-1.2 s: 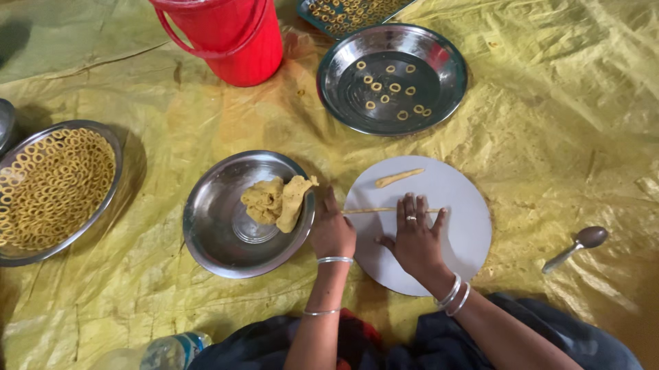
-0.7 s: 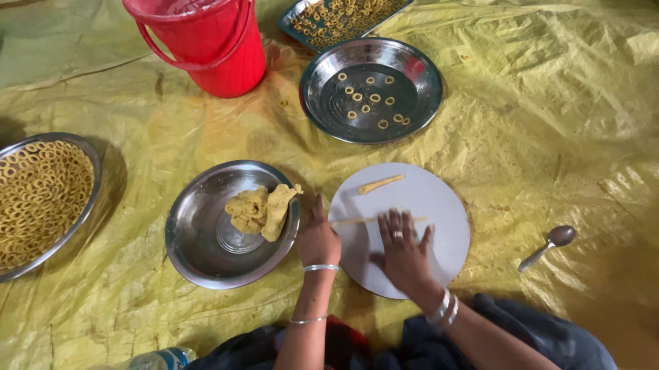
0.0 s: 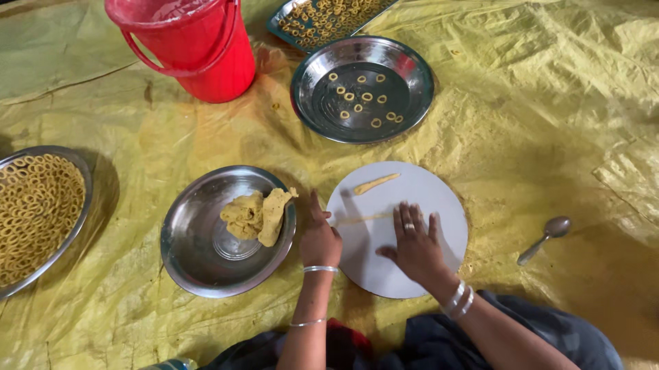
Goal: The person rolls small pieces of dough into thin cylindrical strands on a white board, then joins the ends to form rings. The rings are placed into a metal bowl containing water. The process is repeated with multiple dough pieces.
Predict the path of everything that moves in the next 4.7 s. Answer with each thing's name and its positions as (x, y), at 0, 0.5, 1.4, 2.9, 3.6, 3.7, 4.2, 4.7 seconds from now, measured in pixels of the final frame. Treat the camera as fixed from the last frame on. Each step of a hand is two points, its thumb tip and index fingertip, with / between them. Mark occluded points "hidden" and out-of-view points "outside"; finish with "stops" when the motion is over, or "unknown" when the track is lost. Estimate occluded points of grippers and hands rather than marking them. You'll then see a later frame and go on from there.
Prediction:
long thin dough strand: (380, 216) (379, 222) (373, 216) (376, 217) (377, 224) (377, 228) (380, 230) (383, 229)
left hand: (329, 230)/(312, 192) (328, 220)/(297, 190) (328, 223)/(302, 190) (313, 212)/(284, 186) (314, 213)/(285, 187) (315, 213)/(286, 187) stops
right hand: (378, 253)/(397, 209) (366, 261)/(380, 215) (361, 253)/(379, 209) (335, 250)/(345, 211) (333, 264)/(343, 224) (336, 270)/(352, 228) (346, 272)/(364, 226) (354, 261)/(372, 219)

